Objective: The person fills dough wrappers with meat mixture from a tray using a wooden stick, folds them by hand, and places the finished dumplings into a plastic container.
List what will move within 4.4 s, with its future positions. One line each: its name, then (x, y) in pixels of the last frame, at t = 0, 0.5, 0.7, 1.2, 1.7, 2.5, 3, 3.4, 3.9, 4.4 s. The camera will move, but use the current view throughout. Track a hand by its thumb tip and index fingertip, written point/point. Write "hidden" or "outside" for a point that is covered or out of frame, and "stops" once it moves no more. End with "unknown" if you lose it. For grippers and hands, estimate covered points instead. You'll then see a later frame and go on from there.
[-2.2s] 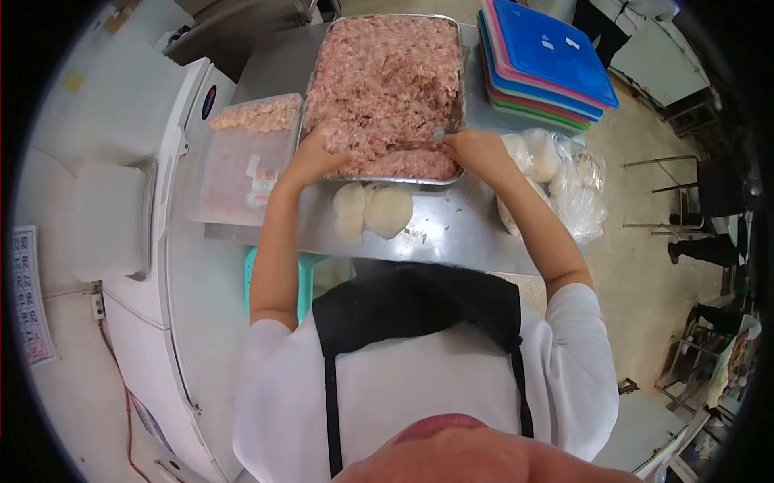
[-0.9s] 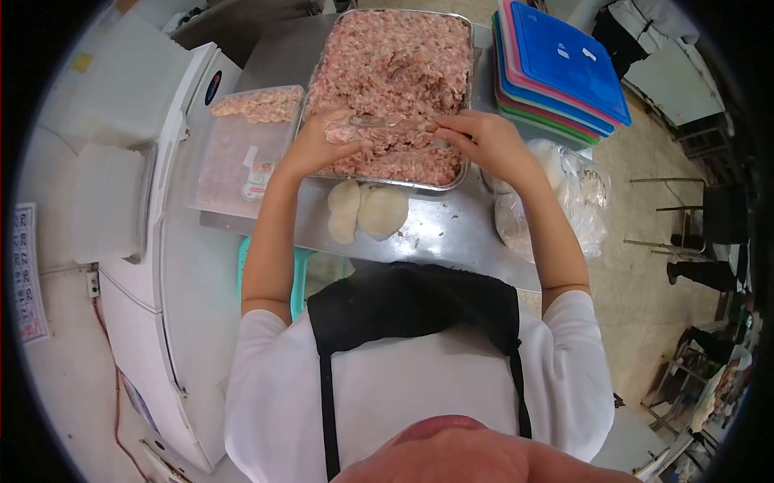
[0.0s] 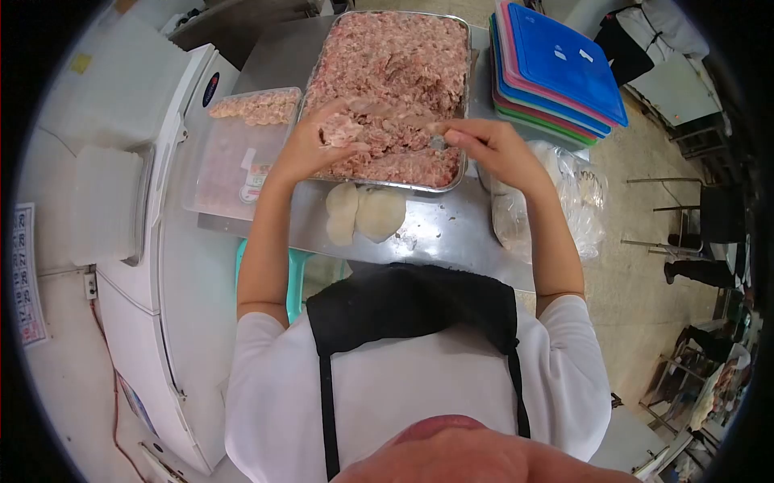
wooden stick: (409, 121) (385, 134) (392, 124) (289, 160) (378, 188) (332, 131) (348, 157) (370, 145) (362, 169) (350, 126)
meat dumpling in round wrapper: (340, 130) (346, 133) (324, 144) (254, 155) (225, 128) (238, 120) stops
meat dumpling in round wrapper: hidden hidden hidden hidden hidden hidden (347, 208) (335, 198) (335, 193) (313, 129)
left hand: (356, 144)/(348, 105) (356, 145)/(345, 115) (348, 160)/(344, 121) (269, 175)/(267, 146) (232, 134)/(222, 115) (310, 199)/(314, 184) (349, 210)/(346, 198) (325, 206)/(330, 196) (329, 182)/(332, 181) (290, 111)/(310, 106)
right hand: (452, 139)/(441, 128) (431, 148)/(429, 132) (431, 154)/(425, 134) (318, 178)/(323, 161) (378, 208)/(379, 203) (355, 132)/(378, 133) (352, 160)/(376, 160) (383, 147)/(401, 149) (380, 171)/(391, 174) (364, 140)/(363, 154)

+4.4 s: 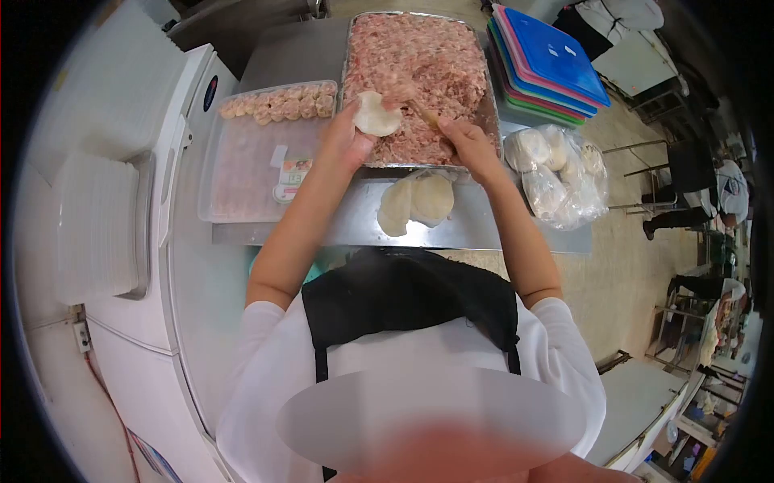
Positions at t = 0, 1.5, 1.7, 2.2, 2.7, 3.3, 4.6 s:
wooden stick: (421, 111) (448, 103) (462, 125) (442, 126) (465, 132) (425, 118) (300, 138)
meat dumpling in round wrapper: (376, 115) (412, 105) (419, 111) (417, 120) (436, 131) (378, 121) (270, 133)
left hand: (353, 96)/(369, 92) (409, 105)/(401, 84) (437, 125)/(431, 89) (435, 133)/(422, 119) (456, 151)/(453, 119) (395, 144)/(379, 104) (291, 157)/(287, 130)
right hand: (439, 123)/(432, 137) (490, 122)/(482, 123) (497, 127)/(486, 125) (484, 141)/(473, 133) (511, 145)/(498, 134) (479, 137)/(476, 123) (341, 157)/(350, 138)

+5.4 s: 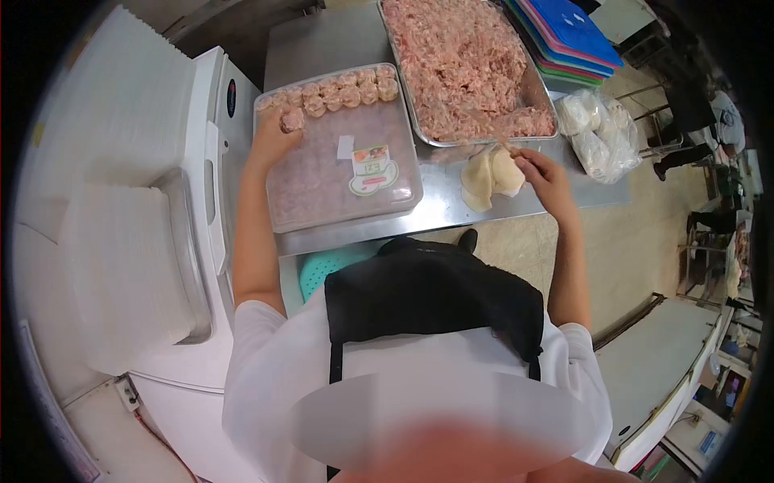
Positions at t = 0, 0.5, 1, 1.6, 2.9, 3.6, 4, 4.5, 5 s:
wooden stick: (497, 136) (531, 149) (483, 105) (490, 115) (470, 115) (536, 75) (510, 91) (522, 93) (563, 91)
meat dumpling in round wrapper: hidden hidden hidden (495, 166) (465, 168) (479, 78) (477, 78) (488, 83) (531, 89)
left hand: (302, 131)/(291, 110) (305, 111)/(281, 85) (331, 119)/(319, 92) (505, 178)/(497, 171) (471, 169)/(464, 160) (469, 75)/(470, 66) (442, 65)/(458, 52) (461, 68)/(475, 62) (538, 100)/(536, 64)
right hand: (520, 161)/(516, 154) (546, 175)/(541, 171) (512, 109)/(514, 110) (504, 117)/(507, 118) (487, 118)/(492, 117) (553, 83)/(535, 91) (537, 114)/(532, 106) (557, 113)/(549, 106) (594, 106)/(580, 98)

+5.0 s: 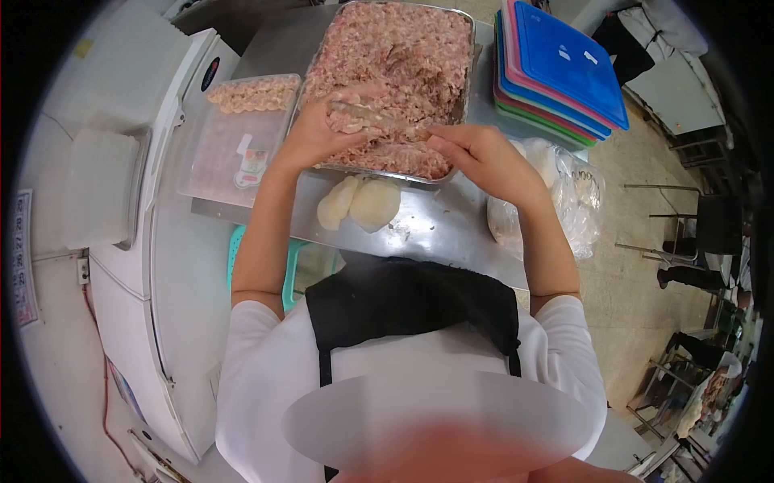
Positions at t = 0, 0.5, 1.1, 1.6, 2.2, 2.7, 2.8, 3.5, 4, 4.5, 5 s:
wooden stick: (382, 121) (374, 124) (375, 121) (307, 144) (208, 142) (209, 147) (235, 137) (343, 173) (327, 120) (345, 140) (363, 150)
meat dumpling in round wrapper: (347, 117) (337, 121) (335, 129) (286, 137) (202, 136) (199, 135) (200, 130) (213, 108) stops
left hand: (362, 131)/(369, 86) (352, 133)/(338, 115) (351, 146)/(349, 121) (308, 149)/(310, 128) (217, 149)/(218, 123) (210, 152)/(215, 131) (206, 147)/(211, 126) (220, 109)/(211, 81) (219, 113)/(221, 88) (331, 212)/(336, 201) (340, 217)/(341, 193)
right hand: (435, 145)/(432, 133) (411, 137)/(405, 123) (423, 137)/(423, 123) (363, 162)/(362, 146) (226, 162)/(237, 144) (229, 163)/(237, 149) (252, 162)/(261, 147) (342, 202)/(352, 195) (349, 125)/(368, 126) (354, 142)/(374, 142) (379, 151)/(393, 152)

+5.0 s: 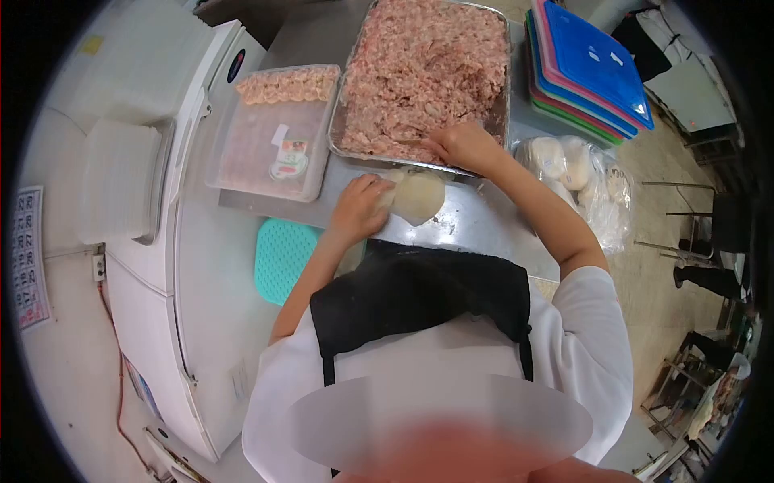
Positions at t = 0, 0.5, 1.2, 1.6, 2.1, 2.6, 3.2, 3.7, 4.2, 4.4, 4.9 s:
wooden stick: (411, 142) (403, 148) (384, 121) (381, 93) (390, 117) (432, 96) (412, 114) (464, 104) (416, 105) (415, 124) (446, 142)
meat dumpling in round wrapper: (389, 190) (390, 179) (361, 163) (353, 93) (352, 102) (378, 79) (375, 115) (367, 111) (376, 109) (389, 127) (378, 118)
left hand: (388, 209)/(390, 185) (391, 182)/(391, 175) (355, 147)/(370, 143) (320, 73)/(357, 64) (302, 82)/(352, 74) (390, 90)/(385, 51) (385, 131)/(386, 112) (383, 123)/(372, 91) (397, 120)/(385, 106) (404, 138)/(392, 117) (395, 136)/(394, 114)
right hand: (428, 144)/(440, 145) (421, 152)/(433, 156) (403, 130)/(410, 140) (402, 127)/(404, 121) (430, 140)/(432, 127) (464, 129)/(456, 138) (452, 133)/(447, 120) (495, 120)/(493, 109) (459, 124)/(457, 111) (454, 133)/(452, 125) (480, 144)/(475, 134)

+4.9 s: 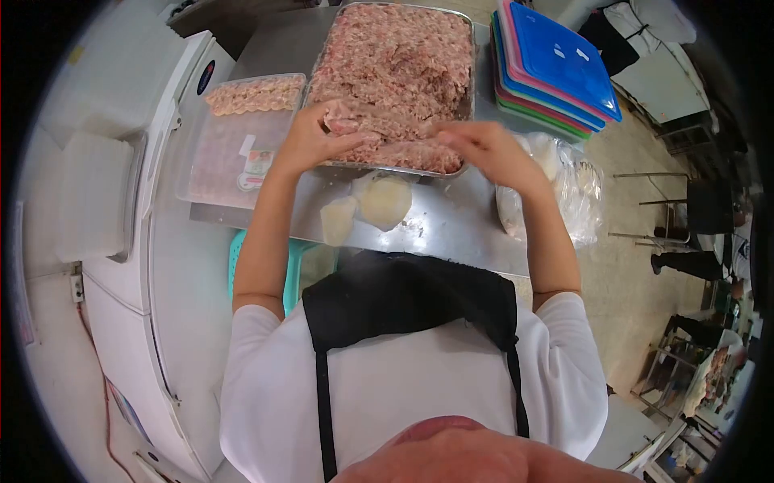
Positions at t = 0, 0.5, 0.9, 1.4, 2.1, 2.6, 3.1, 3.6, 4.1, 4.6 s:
wooden stick: (409, 142) (343, 129) (378, 127) (289, 130) (270, 138) (231, 143) (383, 180) (413, 201) (410, 204) (361, 181)
meat dumpling in round wrapper: (341, 123) (309, 124) (274, 122) (238, 135) (219, 142) (199, 139) (177, 128) (197, 115) (200, 117) (205, 119)
left hand: (358, 140)/(357, 118) (336, 138)/(337, 118) (298, 146)/(310, 112) (266, 152)/(276, 120) (247, 156)/(250, 137) (230, 154)/(242, 124) (191, 131)/(186, 118) (206, 119)/(201, 104) (225, 127)/(221, 112) (337, 219)/(340, 211)
right hand: (442, 142)/(438, 133) (392, 145)/(395, 131) (404, 151)/(413, 143) (315, 163)/(323, 148) (298, 163)/(307, 147) (255, 169)/(263, 156) (377, 210)/(383, 202) (401, 236)/(406, 228) (406, 231)/(414, 222) (382, 209)/(387, 199)

